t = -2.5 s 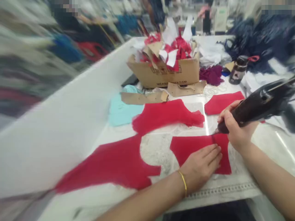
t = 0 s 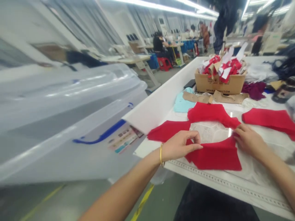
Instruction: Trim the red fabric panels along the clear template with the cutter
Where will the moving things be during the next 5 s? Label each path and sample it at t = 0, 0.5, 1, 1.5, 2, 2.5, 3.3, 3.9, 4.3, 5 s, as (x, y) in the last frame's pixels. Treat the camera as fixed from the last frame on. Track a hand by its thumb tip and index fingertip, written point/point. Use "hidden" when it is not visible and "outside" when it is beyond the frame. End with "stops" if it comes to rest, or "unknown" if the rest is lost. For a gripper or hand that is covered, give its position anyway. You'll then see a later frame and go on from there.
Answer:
red fabric panel: (216, 155) (179, 122) (177, 135) (175, 133) stops
red fabric panel: (270, 118) (270, 118) (270, 118) (270, 118) (272, 117) (262, 139) (238, 148) (235, 148) (235, 148) (240, 150)
left hand: (201, 145)/(197, 147) (154, 122)/(159, 125) (151, 139)/(161, 135) (222, 131)/(226, 132) (247, 119)/(246, 122) (251, 152)/(246, 153) (261, 215)/(266, 178) outside/(286, 187) outside/(284, 186) (233, 135)/(232, 134)
right hand: (236, 133)/(233, 135) (210, 136)/(206, 140) (237, 135)/(234, 136) (257, 130)/(250, 126) (264, 128)/(258, 126) (274, 127)/(270, 126) (263, 130)/(260, 129) (264, 130)/(260, 128) (250, 131)/(247, 129) (250, 143)/(247, 148)

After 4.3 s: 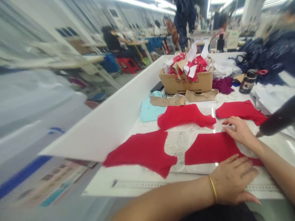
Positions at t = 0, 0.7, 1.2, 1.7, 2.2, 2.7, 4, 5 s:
black electric cutter: (279, 120) (279, 120) (279, 120) (279, 120) (279, 120) outside outside outside
red fabric panel: (212, 148) (216, 149) (216, 146) (219, 145) (212, 146) stops
left hand: (266, 206)/(256, 171) (209, 134)/(208, 134) (197, 145)/(198, 147) (201, 152)/(205, 152) (256, 202)/(254, 170) (263, 210)/(259, 175) (267, 212)/(264, 175) (267, 207)/(263, 174)
right hand: (224, 126)/(222, 125) (224, 139)/(223, 144) (253, 154)/(252, 158) (263, 162)/(262, 168) (252, 137)/(267, 114) (269, 126)/(277, 120) (285, 140)/(291, 132) (290, 139)/outside

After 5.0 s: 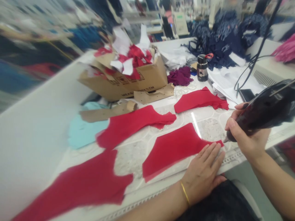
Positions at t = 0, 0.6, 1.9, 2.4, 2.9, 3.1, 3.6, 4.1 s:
black electric cutter: (265, 110) (263, 110) hidden (199, 89) (198, 88) (189, 98) (138, 132) (15, 183)
left hand: (228, 180)/(224, 153) (228, 182)/(224, 153) (201, 165)/(196, 140) (201, 165)/(196, 140) (202, 167)/(196, 140) (200, 178)/(190, 147) (194, 179)/(181, 149) (196, 179)/(185, 152)

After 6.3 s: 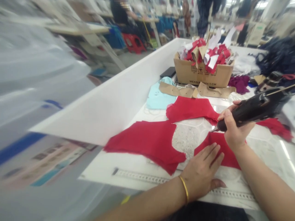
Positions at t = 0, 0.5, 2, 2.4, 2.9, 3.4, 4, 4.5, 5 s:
black electric cutter: (256, 109) (254, 113) (271, 110) (273, 111) (281, 111) (293, 114) outside (274, 151) (264, 152)
left hand: (227, 190)/(223, 154) (227, 191)/(223, 155) (227, 183)/(220, 152) (227, 183)/(220, 152) (226, 183)/(220, 151) (226, 181)/(219, 151) (225, 179)/(219, 152) (202, 150)/(215, 137) (201, 153)/(216, 140)
right hand: (223, 110)/(231, 105) (220, 114)/(231, 109) (238, 109)/(246, 105) (238, 111)/(246, 107) (246, 110)/(254, 106) (260, 111)/(268, 108) (267, 111)/(271, 112) (235, 146)/(246, 134) (227, 150)/(237, 138)

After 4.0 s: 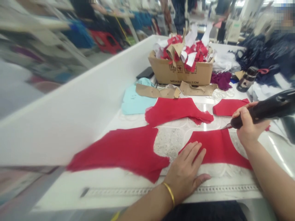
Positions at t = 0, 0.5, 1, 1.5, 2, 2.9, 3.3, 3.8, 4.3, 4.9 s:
black electric cutter: (266, 109) (248, 142) (241, 143) (253, 145) (269, 146) (291, 150) outside outside outside outside
left hand: (211, 177)/(205, 150) (185, 152)/(197, 137) (185, 155)/(199, 139) (189, 157)/(205, 146) (194, 163)/(213, 153) (229, 177)/(232, 154) (235, 182)/(235, 156) (234, 180)/(235, 155) (233, 176)/(237, 156) (232, 182)/(236, 171)
right hand: (242, 105)/(247, 105) (212, 144)/(221, 131) (204, 149)/(213, 136) (219, 148)/(228, 141) (233, 145)/(246, 140) (257, 144)/(268, 137) (272, 147)/(284, 141) (289, 153)/outside (289, 150)/outside outside

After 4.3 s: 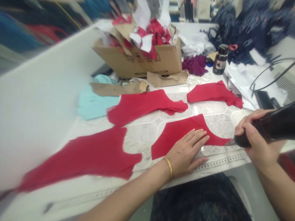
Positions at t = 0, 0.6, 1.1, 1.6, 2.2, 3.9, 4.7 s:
black electric cutter: (272, 126) (277, 124) (282, 125) (282, 129) (276, 125) (266, 84) (266, 84)
red fabric panel: (181, 132) (181, 132) (181, 132) (181, 132) (181, 132) (143, 141) (100, 154)
left hand: (207, 157)/(210, 138) (204, 163)/(209, 152) (222, 141)/(218, 145) (223, 148)/(224, 141) (226, 153)/(224, 139) (108, 128)/(100, 137) (94, 158)/(91, 145)
right hand: (241, 122)/(253, 119) (248, 122)/(257, 113) (248, 122)/(259, 114) (252, 123)/(264, 114) (244, 123)/(259, 111) unknown

